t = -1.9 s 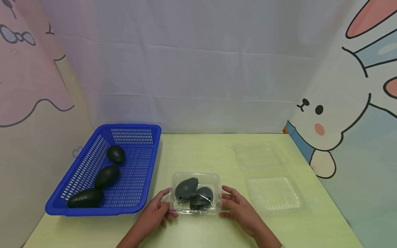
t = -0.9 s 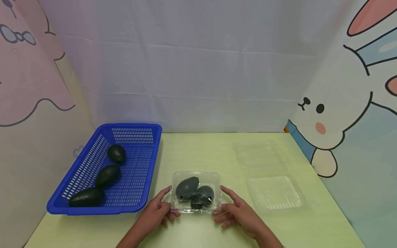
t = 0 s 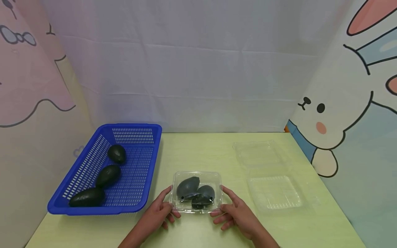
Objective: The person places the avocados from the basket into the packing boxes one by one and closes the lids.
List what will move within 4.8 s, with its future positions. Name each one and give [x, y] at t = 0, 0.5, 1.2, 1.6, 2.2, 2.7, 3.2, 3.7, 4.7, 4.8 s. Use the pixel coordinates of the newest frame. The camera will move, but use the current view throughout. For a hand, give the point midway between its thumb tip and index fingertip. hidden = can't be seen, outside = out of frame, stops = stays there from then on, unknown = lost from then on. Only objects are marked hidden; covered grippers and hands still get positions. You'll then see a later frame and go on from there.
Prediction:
closed clear plastic box of avocados: [197, 192] [197, 192] [197, 192] [197, 192] [196, 192] [196, 187] [197, 179] [196, 171] stops
left hand: [171, 195] [171, 195] [171, 195] [171, 195] [171, 195] [172, 191] [172, 183] [173, 175] stops
right hand: [219, 196] [219, 197] [219, 197] [219, 196] [220, 197] [219, 192] [218, 184] [217, 175] [219, 174] [220, 177]

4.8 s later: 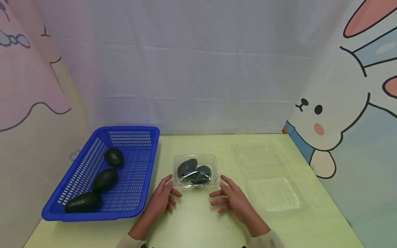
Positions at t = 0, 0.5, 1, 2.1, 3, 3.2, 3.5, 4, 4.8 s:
open clear plastic clamshell box: [267, 176] [267, 176] [267, 176] [267, 176] [267, 176] [267, 177] [265, 177] [262, 178] [259, 182]
left hand: [171, 178] [173, 187] [179, 197] [163, 178] [135, 157] [131, 154] [125, 150] [117, 148] [119, 146]
right hand: [219, 179] [223, 187] [235, 177] [281, 166] [300, 177] [300, 179] [300, 181] [297, 186] [292, 193]

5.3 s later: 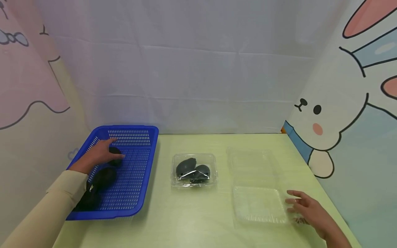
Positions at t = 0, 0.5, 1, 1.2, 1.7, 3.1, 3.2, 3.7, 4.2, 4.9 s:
small dark green avocado: [114, 156] [114, 155] [114, 154] [115, 154] [115, 154] [149, 145] [153, 147] [176, 155] [195, 163] [218, 175]
left hand: [118, 148] [116, 154] [116, 154] [117, 154] [115, 154] [154, 145] [159, 147] [181, 156] [200, 162] [222, 175]

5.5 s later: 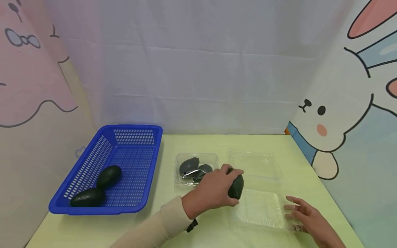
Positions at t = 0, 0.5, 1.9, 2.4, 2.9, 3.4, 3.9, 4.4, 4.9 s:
small dark green avocado: [234, 185] [243, 190] [243, 193] stops
left hand: [239, 186] [248, 192] [244, 196] [244, 196] [243, 193] [231, 184] [202, 174] [181, 164] [164, 158]

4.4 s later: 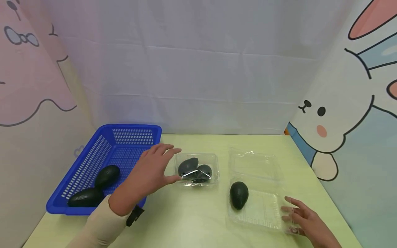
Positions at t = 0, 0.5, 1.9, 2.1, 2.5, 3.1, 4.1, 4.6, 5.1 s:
left hand: [179, 165] [162, 159] [126, 154] [122, 156] [118, 159] [117, 165] [116, 170] [113, 173] unknown

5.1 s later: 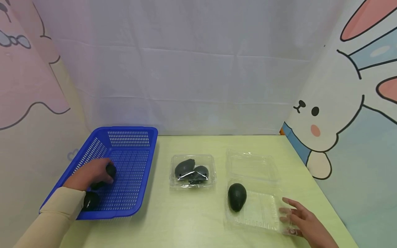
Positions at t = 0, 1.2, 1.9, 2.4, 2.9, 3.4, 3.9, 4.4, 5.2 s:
oval dark green avocado: hidden [141, 159] [180, 165] [203, 174] [229, 185] [248, 195] [258, 207] [260, 218] [256, 220]

